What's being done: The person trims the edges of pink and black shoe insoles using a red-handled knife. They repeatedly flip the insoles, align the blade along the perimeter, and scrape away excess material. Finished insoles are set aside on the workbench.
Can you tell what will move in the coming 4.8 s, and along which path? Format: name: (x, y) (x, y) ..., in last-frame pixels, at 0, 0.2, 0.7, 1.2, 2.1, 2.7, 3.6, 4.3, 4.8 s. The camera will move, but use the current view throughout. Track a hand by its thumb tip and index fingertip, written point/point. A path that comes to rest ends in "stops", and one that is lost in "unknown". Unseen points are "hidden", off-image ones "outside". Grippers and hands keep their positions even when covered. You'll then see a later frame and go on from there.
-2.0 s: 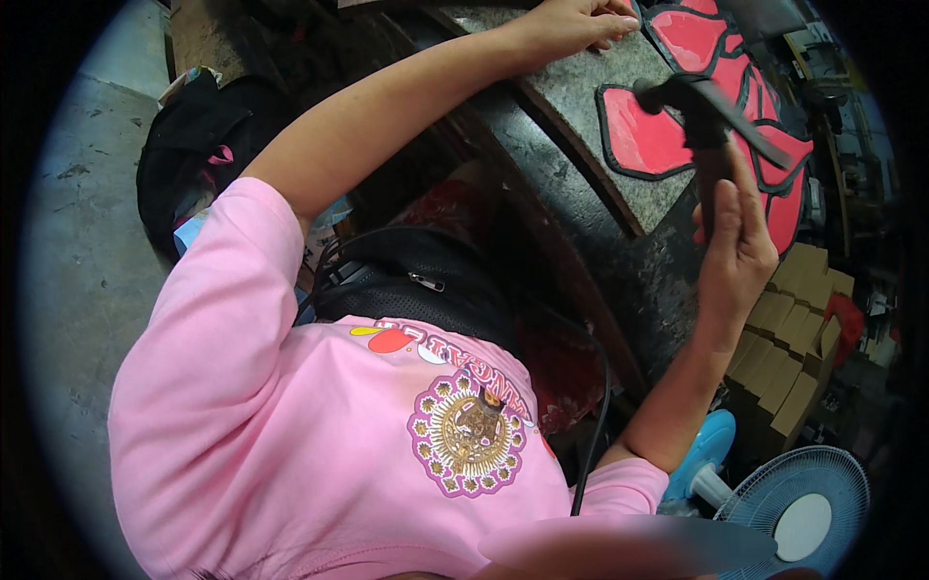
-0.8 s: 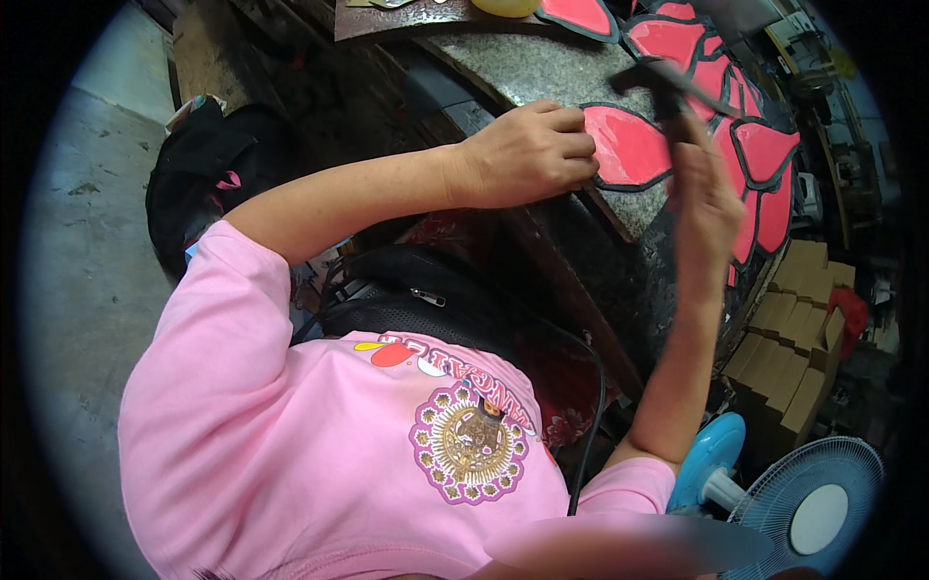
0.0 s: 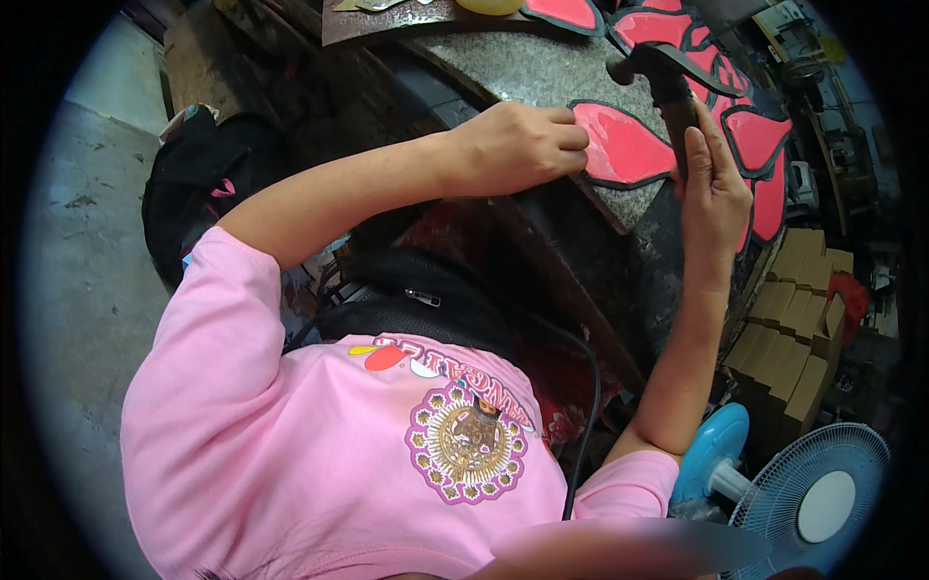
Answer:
claw hammer with wooden handle: (676, 110) (639, 125) (693, 156) (737, 175) (679, 253) (680, 251) hidden hidden hidden
pink and black insole: (621, 145) (617, 151) (598, 147) (586, 150) (599, 133) (603, 136) (598, 148) (594, 144) (600, 153)
left hand: (561, 168)/(571, 159) (568, 173)/(577, 160) (532, 175)/(541, 165) (508, 169)/(515, 161) (540, 135)/(557, 107) (552, 252)/(525, 203) (612, 115)/(631, 97) (619, 107)/(631, 82) (619, 121)/(629, 94)
right hand: (678, 130)/(678, 109) (654, 135)/(653, 120) (705, 172)/(711, 152) (743, 190)/(747, 170) (698, 260)/(702, 245) (694, 255)/(700, 239) (596, 191)/(638, 131) (637, 177)/(629, 158) (634, 186)/(634, 165)

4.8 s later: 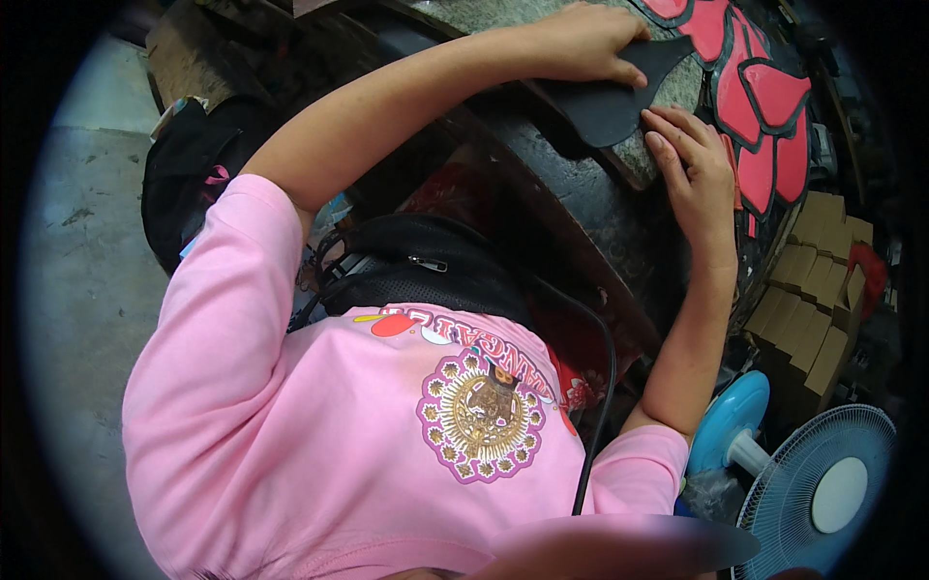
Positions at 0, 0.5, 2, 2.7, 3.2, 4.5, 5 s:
claw hammer with wooden handle: hidden (707, 215) (681, 140) (716, 154) (762, 222) (739, 131) (712, 160)
pink and black insole: (610, 101) (616, 93) (626, 82) (623, 88) (627, 89) (627, 91) (629, 73)
left hand: (629, 69)/(638, 41) (635, 54)/(644, 23) (641, 42)/(621, 23) (639, 45)/(619, 24) (632, 39)/(611, 22) (637, 42)/(623, 30) (635, 24)/(622, 20)
right hand: (650, 138)/(648, 116) (711, 233)/(730, 208) (695, 169)/(706, 140) (715, 193)/(726, 158) (749, 240)/(764, 209) (746, 158)/(762, 134) (712, 182)/(732, 162)

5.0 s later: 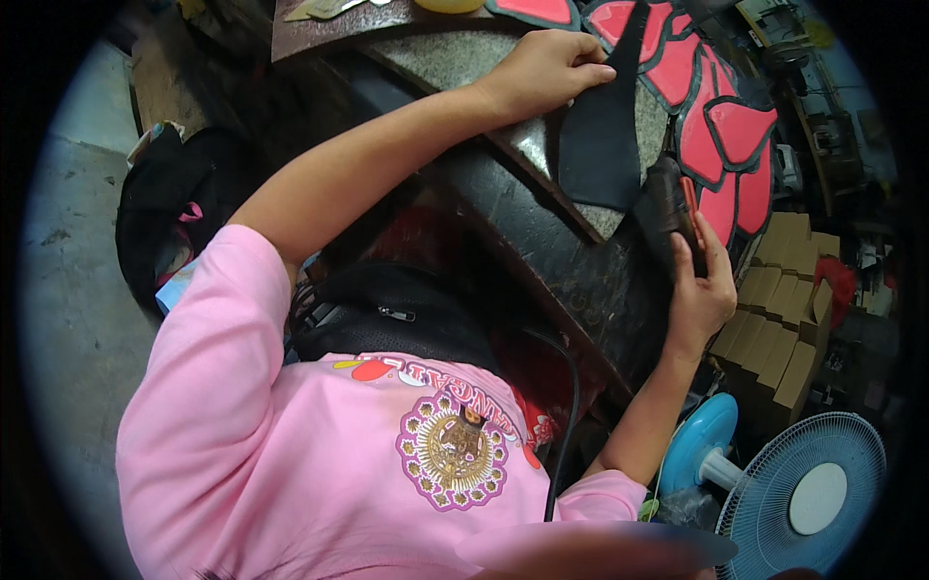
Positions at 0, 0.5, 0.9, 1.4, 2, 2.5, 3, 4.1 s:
claw hammer with wooden handle: (678, 220) (677, 239) stops
pink and black insole: (601, 133) (571, 87) (511, 36) (568, 163) (603, 117) (613, 121) (614, 119) (601, 113)
left hand: (610, 78)/(596, 73) (534, 17)/(565, 0) outside/(529, 2) (596, 104)/(585, 104) (591, 87)/(602, 77) (598, 113)/(616, 73) (588, 110)/(613, 68) (586, 99)/(611, 56)
right hand: (677, 234)/(697, 214) (657, 220)/(674, 207) (638, 188)/(657, 177) (656, 233)/(666, 209) (605, 184)/(619, 134) (569, 208)/(587, 154) (569, 207)/(584, 156) (602, 181)/(615, 136)

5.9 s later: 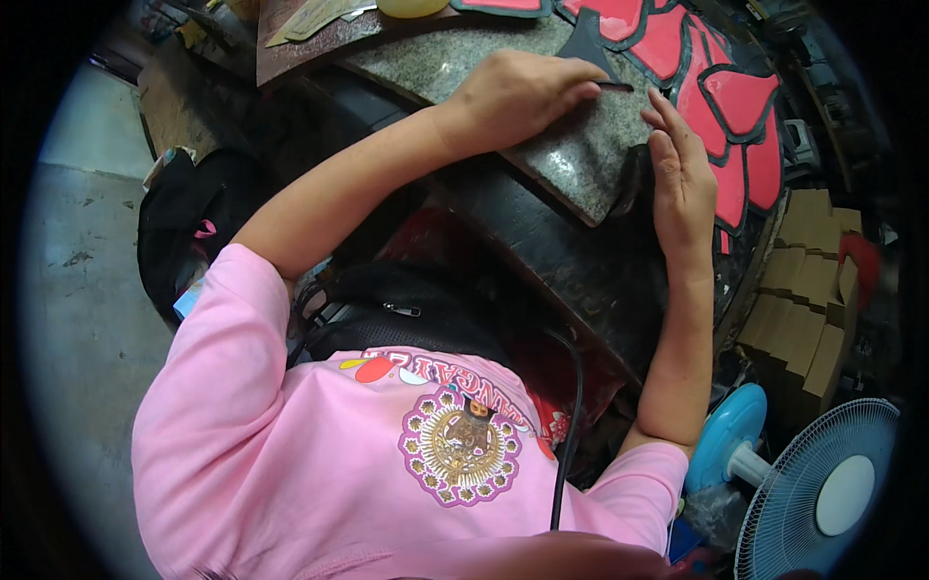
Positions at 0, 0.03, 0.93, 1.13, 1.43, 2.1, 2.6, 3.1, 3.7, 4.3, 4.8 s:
pink and black insole: (588, 58) (594, 50) hidden hidden hidden (745, 58) stops
left hand: (590, 109)/(600, 87) (588, 94)/(602, 76) (613, 111)/(622, 82) (610, 112)/(614, 86) (614, 111)/(614, 89) (616, 116)/(613, 93) (623, 116)/(620, 93) (618, 118)/(614, 96) (610, 114)/(609, 94) stops

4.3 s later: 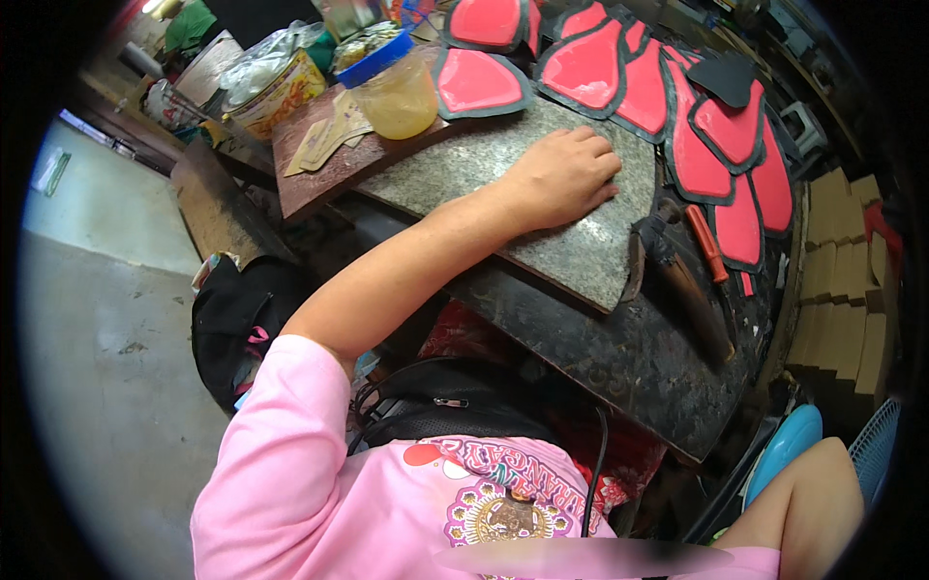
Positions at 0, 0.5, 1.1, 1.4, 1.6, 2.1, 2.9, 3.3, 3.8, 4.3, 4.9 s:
pink and black insole: (584, 70) (584, 70) (584, 70) (584, 70) (584, 70) (584, 70) (584, 70) (584, 70) (585, 59) (605, 49) (578, 35)
left hand: (611, 194)/(608, 172) (609, 195)/(607, 173) (610, 193)/(608, 173) (610, 190)/(608, 169) (610, 191)/(608, 169) (610, 192)/(608, 172) (438, 66)/(416, 23) (576, 91)/(570, 6) (607, 110)/(599, 97) (617, 89)/(605, 85) (580, 52)/(574, 49)
right hand: (557, 274)/(543, 216) (570, 272)/(562, 217) (584, 278)/(579, 220) (626, 352)/(620, 277) (712, 554)/(739, 500) (877, 214)/(865, 150) (640, 189)/(657, 147) (634, 192)/(646, 157) (634, 192)/(642, 165) (658, 172)/(664, 141) (590, 91)/(591, 71)

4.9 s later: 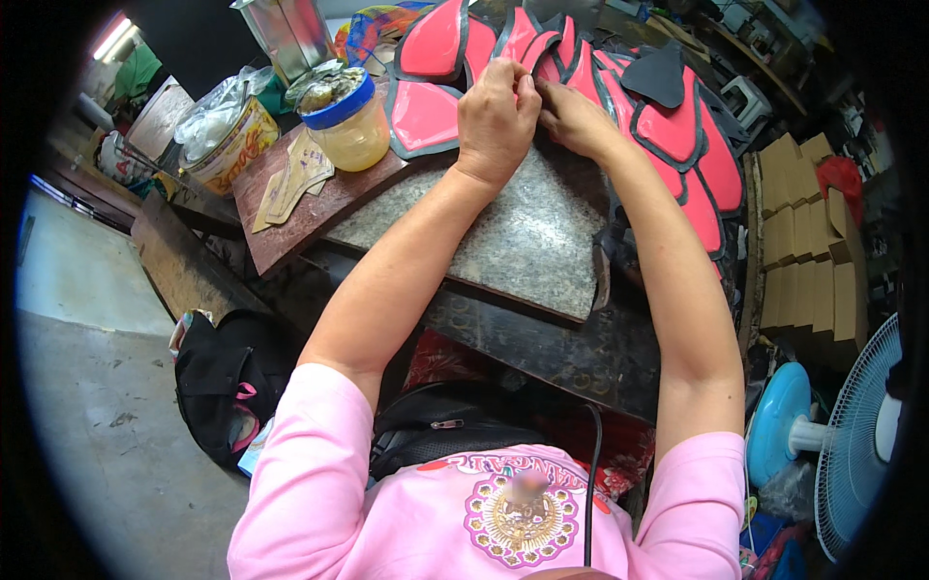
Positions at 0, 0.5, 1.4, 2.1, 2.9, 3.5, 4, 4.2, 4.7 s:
pink and black insole: (523, 61) (589, 88) (587, 195) (598, 130) (693, 227) (674, 237) stops
left hand: (525, 77)/(520, 75) (580, 135)/(587, 123) (580, 164)/(575, 159) (563, 111)/(571, 93) (560, 265)/(566, 233) (540, 288)/(541, 266) (541, 299)/(540, 284) (541, 298)/(538, 287) (539, 300)/(529, 296)
right hand: (536, 110)/(535, 90) (639, 101)/(609, 86) (648, 176)/(630, 161) (699, 174)/(619, 223) (668, 244)/(655, 241) (652, 260)/(637, 254) (645, 265)/(630, 258) stops

